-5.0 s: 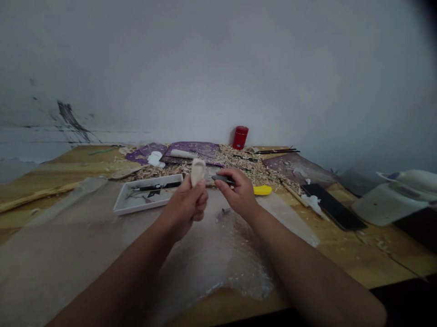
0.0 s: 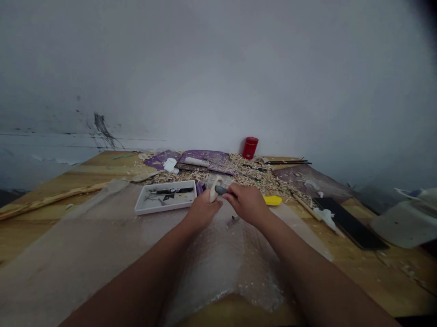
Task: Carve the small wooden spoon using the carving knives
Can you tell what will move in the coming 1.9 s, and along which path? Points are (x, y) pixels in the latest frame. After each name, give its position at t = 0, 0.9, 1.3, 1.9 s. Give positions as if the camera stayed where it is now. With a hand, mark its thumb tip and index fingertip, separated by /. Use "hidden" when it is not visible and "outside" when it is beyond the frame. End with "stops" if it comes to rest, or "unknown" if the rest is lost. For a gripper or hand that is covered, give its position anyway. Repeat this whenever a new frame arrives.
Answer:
small pale wooden spoon: (212, 189) (214, 189) (215, 189) (206, 182)
gray carving tool: (221, 191) (220, 191) (221, 185) (229, 178)
right hand: (225, 196)/(230, 197) (223, 197)/(229, 198) (223, 193)/(228, 196) (228, 187)/(232, 195)

